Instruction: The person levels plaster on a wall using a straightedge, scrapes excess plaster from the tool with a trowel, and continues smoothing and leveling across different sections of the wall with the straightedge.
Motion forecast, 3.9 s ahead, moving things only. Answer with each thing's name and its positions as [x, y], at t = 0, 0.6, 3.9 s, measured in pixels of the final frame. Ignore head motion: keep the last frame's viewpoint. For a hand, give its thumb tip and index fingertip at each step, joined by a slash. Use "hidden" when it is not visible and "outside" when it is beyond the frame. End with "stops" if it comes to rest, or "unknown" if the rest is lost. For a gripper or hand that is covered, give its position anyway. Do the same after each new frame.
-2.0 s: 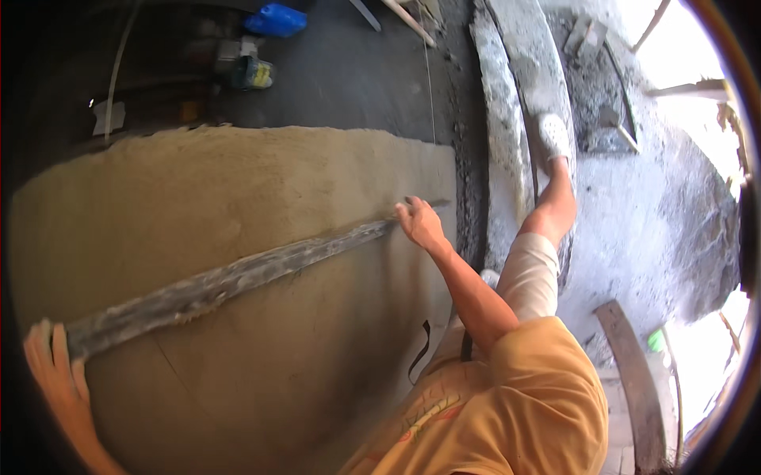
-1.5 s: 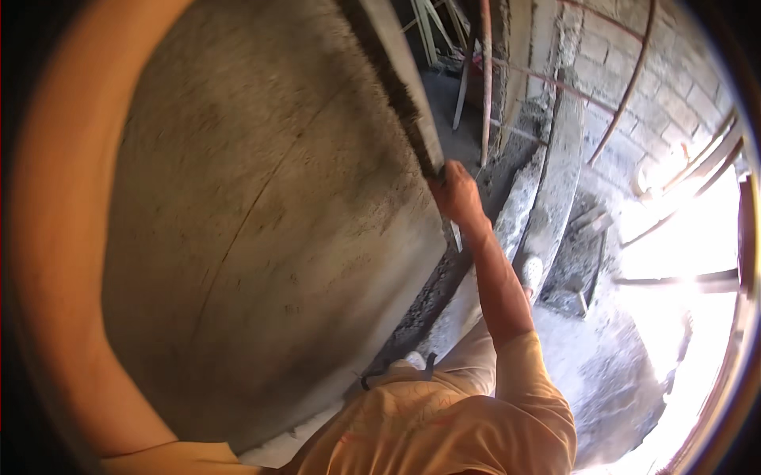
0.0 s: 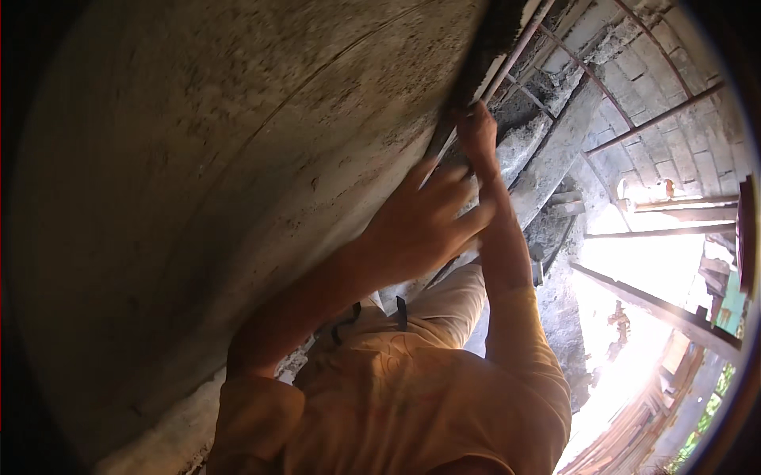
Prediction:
pointed trowel with pale handle: [541, 261] [541, 261] [543, 238]
left hand: [472, 243]/[483, 209] [358, 281]/[354, 272] unknown
right hand: [457, 112]/[467, 106] [431, 146]/[434, 137] [540, 257]/[537, 263]

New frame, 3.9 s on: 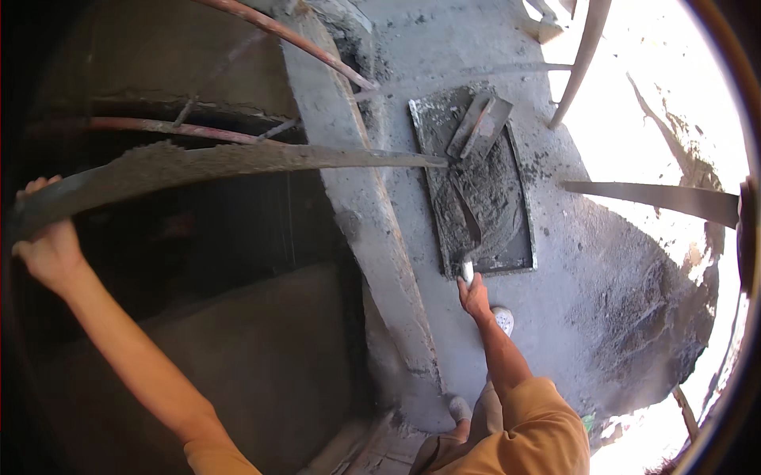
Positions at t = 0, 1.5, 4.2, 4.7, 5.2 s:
pointed trowel with pale handle: [470, 235] hidden [452, 195] [458, 183] [418, 194]

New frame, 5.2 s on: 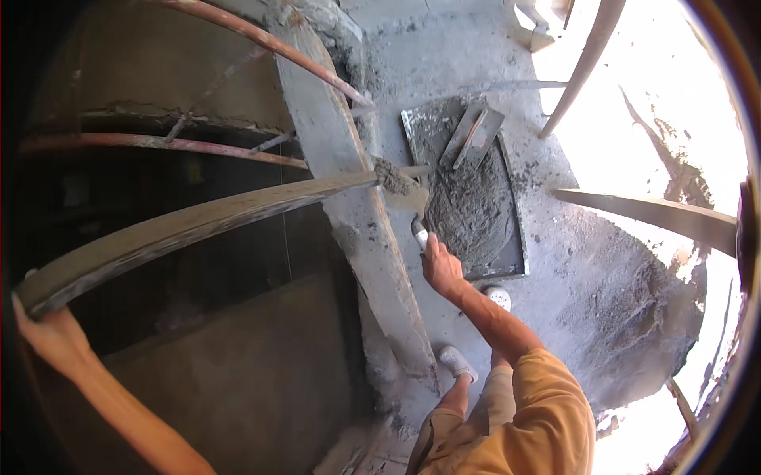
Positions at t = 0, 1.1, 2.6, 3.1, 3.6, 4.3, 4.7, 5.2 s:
long metal straightedge: hidden hidden hidden hidden outside [159, 455] [179, 428] [201, 364]
pointed trowel with pale handle: [410, 204] hidden [493, 243] [462, 280] [460, 287] [458, 295] [458, 295] hidden

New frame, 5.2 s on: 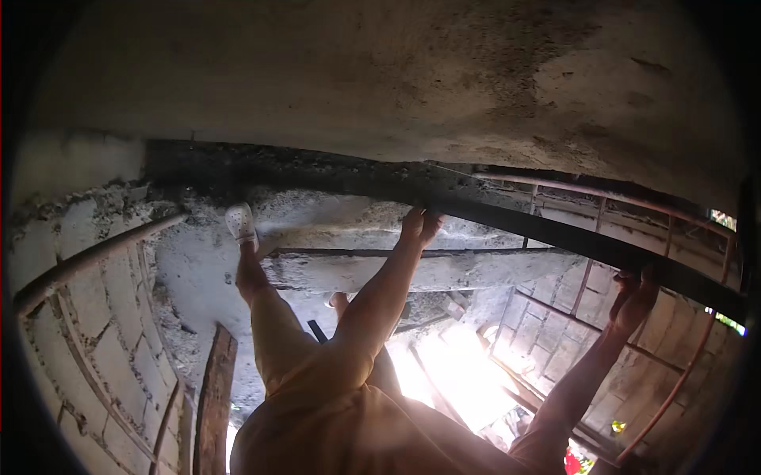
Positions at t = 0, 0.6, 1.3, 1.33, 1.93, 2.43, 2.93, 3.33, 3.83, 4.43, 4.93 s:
long metal straightedge: [559, 234] [554, 187] [678, 236] [677, 238] [686, 207] [704, 213] [710, 214] [736, 226] [708, 208] [624, 184] [587, 178]
left hand: [416, 192]/[428, 191] [455, 174]/[463, 174] [246, 174]/[246, 172] [239, 176]/[237, 174] [233, 169]/[231, 171] [251, 162]/[248, 165] [256, 162]/[252, 165] [255, 167]/[251, 169] [217, 208]/[216, 209] [216, 242]/[217, 243] [372, 209]/[370, 211]
right hand: [647, 266]/[646, 256] [631, 204]/[632, 199] [631, 214]/[629, 211] [631, 220]/[630, 217] [642, 190]/[642, 189] [643, 191]/[640, 195] [651, 191]/[647, 194] [718, 215]/[713, 217] unknown

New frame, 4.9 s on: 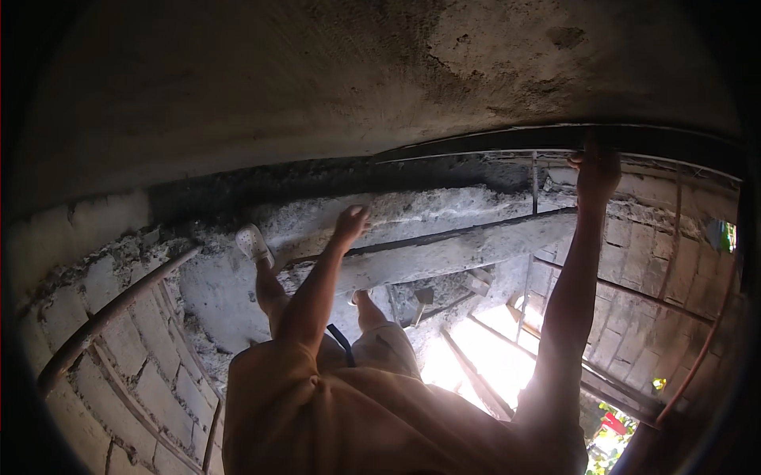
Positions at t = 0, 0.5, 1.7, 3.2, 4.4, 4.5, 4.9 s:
long metal straightedge: [571, 138] [543, 139] [414, 130] [395, 135] [403, 137] [428, 136] [330, 150]
left hand: [368, 207]/[368, 209] [452, 149]/[467, 149] [308, 143]/[320, 139] [290, 156]/[305, 155] [316, 159]/[325, 156] [339, 151]/[348, 150] [264, 178]/[266, 177]
right hand: [590, 138]/[591, 140] [632, 140]/[631, 131] [507, 112]/[511, 109] [577, 108]/[565, 97] [612, 109]/[593, 108] [634, 114]/[619, 113] [466, 107]/[462, 110]

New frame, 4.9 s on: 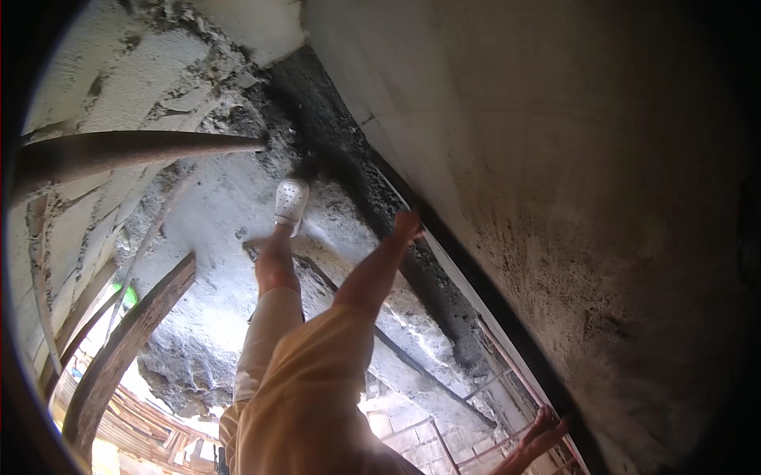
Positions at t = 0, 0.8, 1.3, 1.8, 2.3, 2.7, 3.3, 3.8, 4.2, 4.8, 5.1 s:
long metal straightedge: [499, 315] [506, 321] [520, 373] [524, 360] [530, 331] [542, 348] [522, 341] [512, 312] [521, 318] [529, 376] [525, 375]
left hand: [421, 215]/[420, 214] [444, 221]/[450, 229] [478, 303]/[481, 309] [481, 282]/[483, 290] [465, 218]/[464, 226] [476, 229]/[477, 240] [471, 251]/[470, 258] [442, 194]/[443, 211] [454, 204]/[452, 221] [480, 285]/[484, 290] [477, 289]/[480, 293]
right hand: [569, 417]/[563, 407] [568, 427]/[567, 415] [574, 464]/[569, 459] [577, 447]/[575, 439] [594, 440]/[584, 428] [591, 462]/[590, 446] [576, 436]/[569, 426] [572, 413]/[565, 400] [578, 430]/[569, 416] [571, 463]/[569, 450] [580, 448]/[575, 439]

